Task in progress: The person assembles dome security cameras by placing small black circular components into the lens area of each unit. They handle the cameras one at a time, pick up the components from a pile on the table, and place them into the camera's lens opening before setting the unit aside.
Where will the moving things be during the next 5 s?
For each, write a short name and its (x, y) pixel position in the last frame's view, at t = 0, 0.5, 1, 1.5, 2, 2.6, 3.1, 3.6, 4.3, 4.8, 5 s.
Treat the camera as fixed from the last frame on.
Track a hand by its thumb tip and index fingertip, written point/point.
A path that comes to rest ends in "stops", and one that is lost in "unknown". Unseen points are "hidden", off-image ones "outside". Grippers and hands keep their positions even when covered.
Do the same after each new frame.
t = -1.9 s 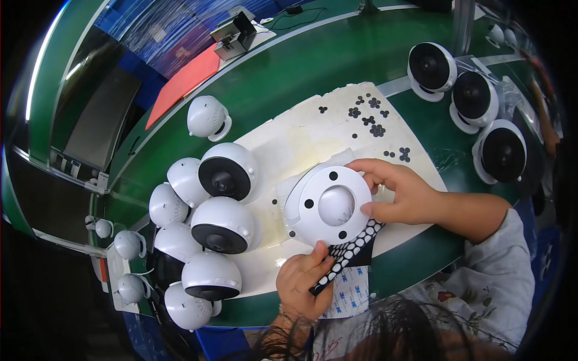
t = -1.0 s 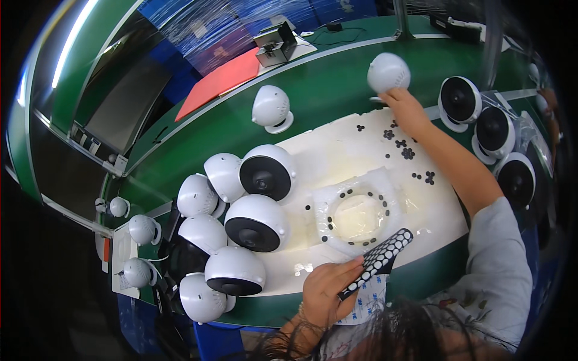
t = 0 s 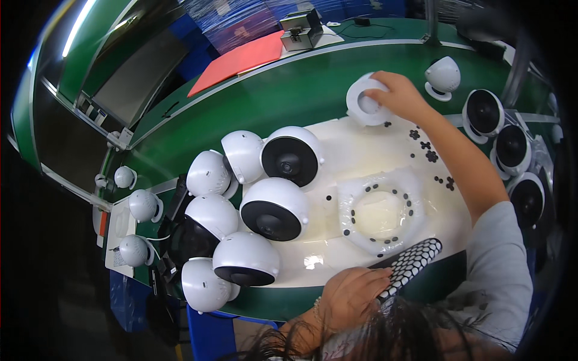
white dome camera: (368, 99) (401, 210) (395, 210) (395, 210) (393, 207) (398, 209) (397, 207) (401, 208) (392, 208) (390, 206) (395, 209)
black sheet of round adhesive pads: (409, 265) (400, 262) (401, 260) (382, 277) (400, 254) (399, 262) (397, 261) (398, 259) (393, 261) stops
left hand: (379, 294)/(383, 280) (373, 280)/(377, 268) (374, 281)/(375, 268) (377, 278)/(371, 274) (379, 269)/(376, 262) (374, 283)/(375, 270) (376, 277)/(373, 267) (375, 274)/(371, 266) unknown
right hand: (370, 91)/(373, 86) (416, 199)/(418, 173) (400, 296)/(392, 296) (411, 289)/(401, 291) (423, 196)/(425, 166) (416, 187)/(418, 147) (418, 211)/(412, 202) (426, 190)/(433, 149) (395, 211)/(389, 184) (402, 225)/(386, 214) (418, 238)/(415, 225)

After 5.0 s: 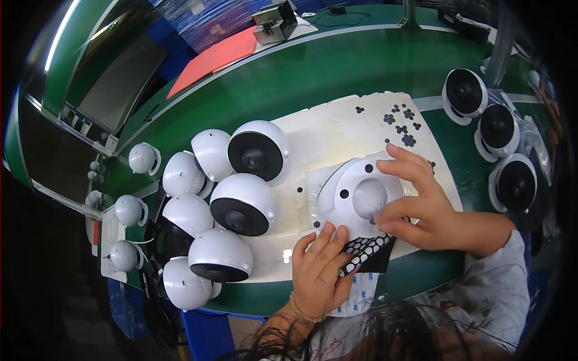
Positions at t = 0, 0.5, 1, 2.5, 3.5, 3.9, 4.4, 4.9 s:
white dome camera: (359, 197) (360, 197) (363, 196) (380, 196) (381, 192) (374, 193) (377, 90) (446, 56)
black sheet of round adhesive pads: (367, 253) (364, 253) (363, 252) (355, 255) (369, 245) (371, 243) (381, 250) (387, 255)
left hand: (349, 263)/(344, 254) (352, 261)/(341, 254) (353, 259)/(342, 252) (354, 257)/(340, 254) (353, 260)/(337, 247) (353, 260)/(340, 248) (365, 273)/(357, 263) (366, 282)/(370, 271)
right hand: (388, 226)/(382, 214) (381, 228)/(381, 225) (380, 258)/(383, 226) (379, 252)/(377, 246) (398, 208)/(396, 199) (406, 196)/(394, 182) (401, 95)/(393, 91) (335, 95)/(334, 95)

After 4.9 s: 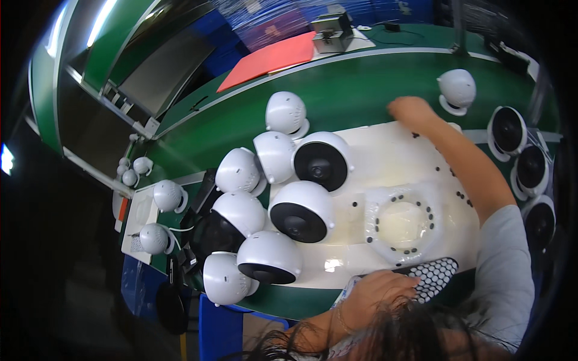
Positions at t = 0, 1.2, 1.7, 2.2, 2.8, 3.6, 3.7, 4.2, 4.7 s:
white dome camera: (286, 114) (423, 218) (430, 221) stops
black sheet of round adhesive pads: (428, 277) (400, 270) (402, 275) (398, 276) (398, 271) (405, 270) (395, 269) (400, 274) (411, 270)
left hand: (405, 299)/(411, 290) (383, 278)/(372, 271) (383, 278)/(372, 275) (382, 278)/(373, 274) (386, 281)/(373, 277) (380, 278)/(368, 273) (379, 278)/(366, 271) (379, 277)/(361, 270) (386, 288)/(391, 279)
right hand: (397, 115)/(396, 115) (444, 201)/(440, 187) (441, 270)/(440, 256) (440, 269)/(443, 257) (466, 252)/(463, 248) (453, 261)/(453, 248) (456, 259)/(464, 239) (444, 271)/(443, 275) (446, 197)/(448, 153)

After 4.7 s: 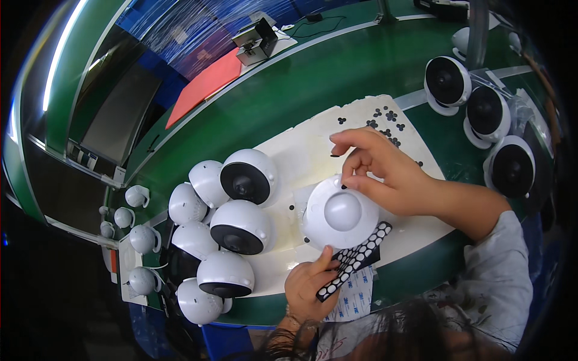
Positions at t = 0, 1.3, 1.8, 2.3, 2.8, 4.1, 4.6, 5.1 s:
white dome camera: (341, 213) (327, 221) (329, 221) (338, 216) (334, 216) (340, 215) (340, 215) (342, 156)
right hand: (357, 183)/(336, 140) (336, 210)/(307, 167) (353, 238)/(323, 217) (372, 240)/(366, 233) (361, 241)/(358, 239) (378, 215)/(380, 209) (387, 222)/(382, 213) (374, 127)/(366, 131)

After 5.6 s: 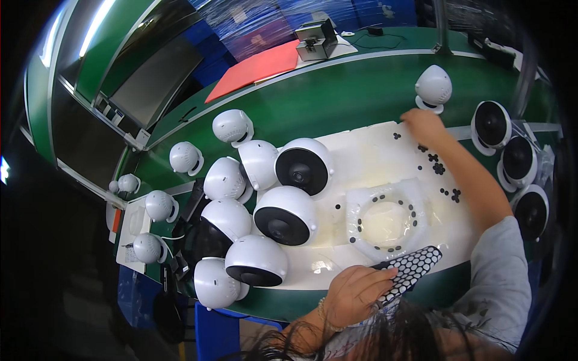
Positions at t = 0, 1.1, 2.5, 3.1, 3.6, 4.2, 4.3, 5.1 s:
white dome camera: (232, 126) (232, 126) (295, 105) (323, 90) (328, 88) (400, 205) (395, 213) (397, 213)
black sheet of round adhesive pads: (408, 270) (341, 294) (376, 267) (369, 270) (372, 274) (385, 275) (388, 271) (386, 288)
left hand: (383, 292)/(387, 282) (319, 300)/(307, 300) (347, 301)/(352, 283) (350, 290)/(353, 273) (351, 296)/(355, 277) (367, 288)/(363, 281) (368, 286)/(362, 278) (390, 280)/(385, 276)
right hand: (409, 127)/(405, 121) (377, 301)/(366, 279) (298, 143)/(292, 128) (328, 127)/(332, 111) (328, 124)/(332, 108) (425, 172)/(414, 163) (421, 191)/(411, 175) (415, 282)/(409, 274)

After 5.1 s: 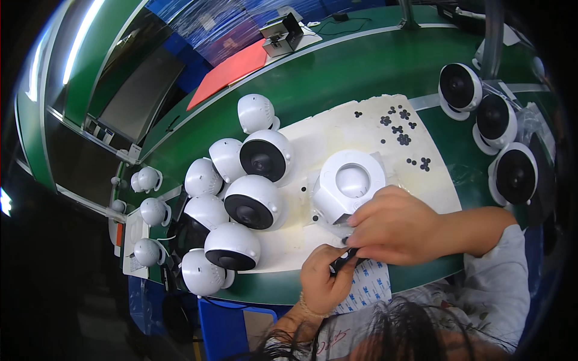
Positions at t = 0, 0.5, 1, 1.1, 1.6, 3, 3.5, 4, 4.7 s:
black sheet of round adhesive pads: (344, 260) (369, 228) (374, 229) (375, 232) (374, 237) (369, 242) (367, 243) (365, 239) (374, 234)
left hand: (353, 253)/(346, 250) (354, 259)/(353, 241) (352, 252)/(353, 237) (351, 257)/(354, 242) (348, 264)/(353, 248) (354, 260)/(355, 241) (358, 255)/(354, 244) (357, 253)/(346, 222) (356, 256)/(349, 228)
right hand: (371, 253)/(359, 244) (368, 278)/(343, 275) (366, 157)/(347, 108) (366, 157)/(344, 109) (365, 166)/(345, 117) (376, 207)/(373, 200) (375, 220)/(375, 213) (384, 237)/(381, 226) (387, 194)/(387, 189)

